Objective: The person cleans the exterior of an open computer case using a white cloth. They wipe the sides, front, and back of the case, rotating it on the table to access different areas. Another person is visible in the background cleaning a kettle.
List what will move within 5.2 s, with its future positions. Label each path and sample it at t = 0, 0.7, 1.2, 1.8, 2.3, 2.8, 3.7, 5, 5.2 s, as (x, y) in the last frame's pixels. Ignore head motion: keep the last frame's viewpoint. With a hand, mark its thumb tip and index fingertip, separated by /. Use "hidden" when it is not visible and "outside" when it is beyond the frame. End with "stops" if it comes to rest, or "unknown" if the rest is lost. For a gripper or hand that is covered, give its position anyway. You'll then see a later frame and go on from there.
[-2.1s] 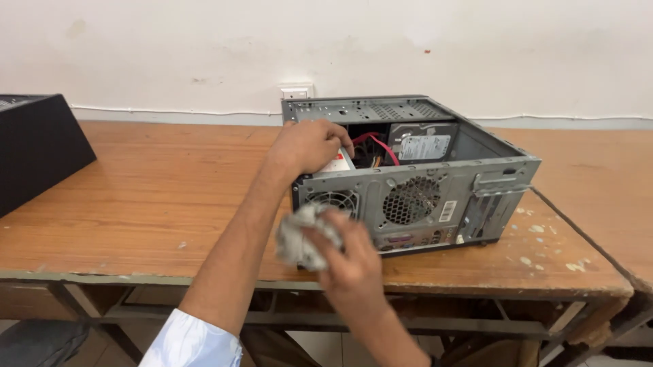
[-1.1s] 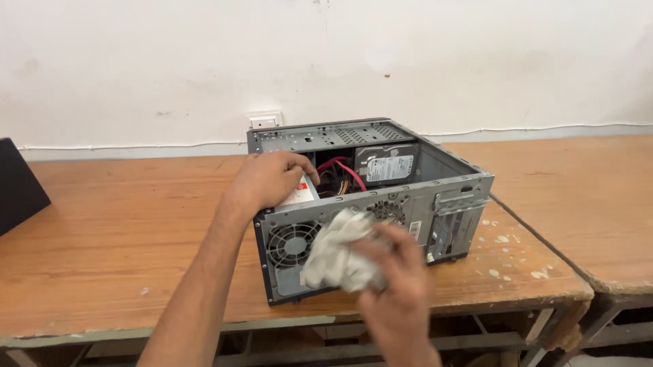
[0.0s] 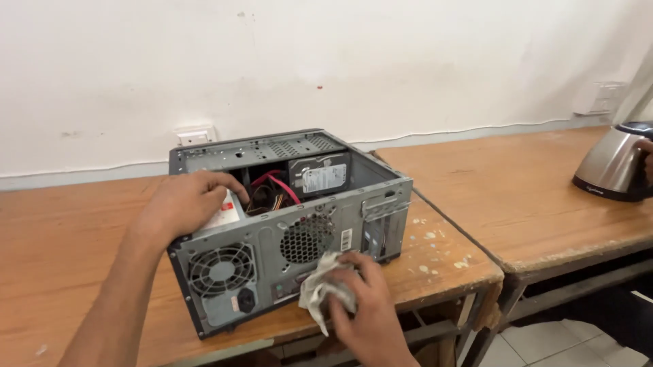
white cloth: (326, 287) (338, 282) (275, 319) (270, 331) (327, 299) (330, 295) (305, 306) (294, 293) (242, 333)
right hand: (334, 300)/(332, 276) (344, 290)/(341, 271) (291, 320)/(280, 305) (296, 331)/(282, 315) (339, 301)/(339, 264) (338, 294)/(338, 268) (313, 310)/(306, 286) (312, 308)/(301, 284) (264, 340)/(247, 330)

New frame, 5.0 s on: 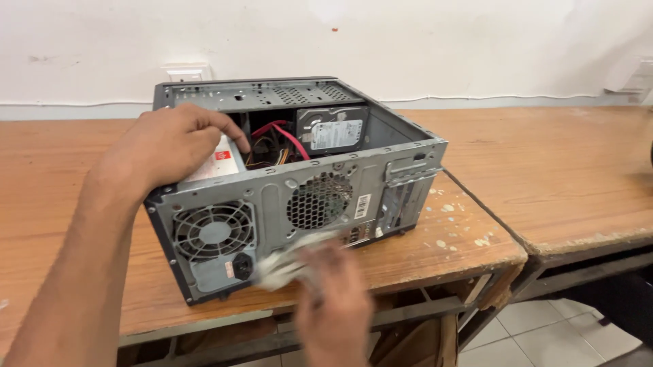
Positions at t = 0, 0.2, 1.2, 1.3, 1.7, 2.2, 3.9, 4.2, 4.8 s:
open computer case: (292, 177) (292, 177) (292, 177) (292, 177) (292, 177) (292, 177) (267, 171) (268, 177) (273, 186)
white cloth: (293, 262) (231, 300) (403, 211) (389, 214) (396, 213) (388, 226) hidden (267, 268) (258, 266)
left hand: (214, 137)/(240, 146) (218, 138)/(242, 145) (214, 140)/(239, 151) (214, 141)/(239, 151) (216, 135)/(238, 146) (211, 134)/(238, 143) (227, 131)/(234, 152) (230, 136)/(234, 152) (231, 138)/(234, 154)
right hand: (311, 279)/(301, 253) (255, 310)/(236, 298) (405, 224)/(433, 197) (388, 222)/(410, 198) (400, 227)/(403, 207) (391, 244)/(411, 200) unknown

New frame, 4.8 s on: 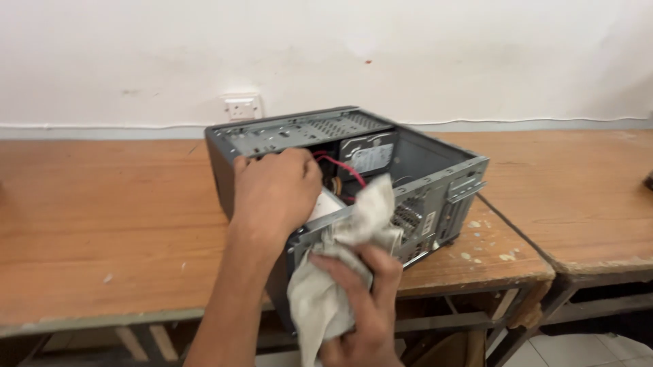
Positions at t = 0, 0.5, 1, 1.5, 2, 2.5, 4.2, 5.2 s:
open computer case: (345, 202) (351, 204) (344, 203) (342, 207) (340, 203) (339, 209) (331, 208) (338, 203)
white cloth: (339, 267) (357, 305) (332, 322) (343, 315) (342, 271) (444, 219) (419, 264) (318, 279)
right hand: (318, 305)/(327, 261) (343, 272)/(346, 249) (321, 355)/(323, 324) (333, 322)/(345, 290) (327, 295)/(333, 263) (408, 240)/(433, 208) (422, 291)/(439, 248) (339, 303)/(329, 281)

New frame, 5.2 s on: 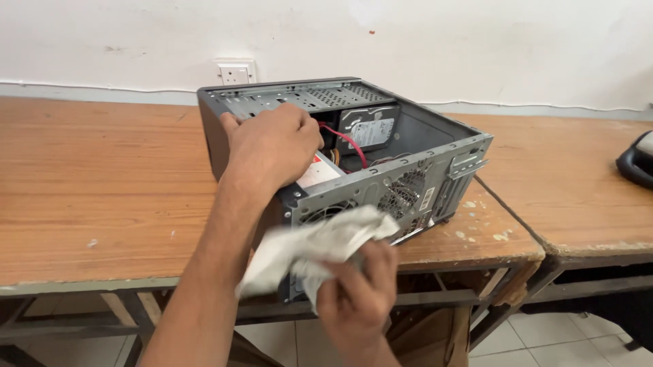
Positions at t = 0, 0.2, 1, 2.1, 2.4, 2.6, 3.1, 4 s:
open computer case: (342, 173) (348, 168) (342, 169) (336, 172) (334, 174) (334, 172) (341, 169) (312, 167)
white cloth: (316, 250) (304, 289) (370, 238) (481, 200) (455, 209) (513, 159) (353, 245) hidden
left hand: (309, 127)/(308, 145) (301, 122)/(309, 140) (296, 120)/(309, 139) (294, 125)/(312, 142) (291, 127)/(310, 144) (294, 126)/(311, 142) (296, 118)/(303, 132) (379, 136)/(349, 138)
right hand: (336, 276)/(329, 252) (327, 306)/(316, 292) (381, 252)/(387, 237) (462, 209)/(478, 192) (450, 224)/(455, 208) (497, 172)/(512, 153) (357, 274)/(363, 255) unknown

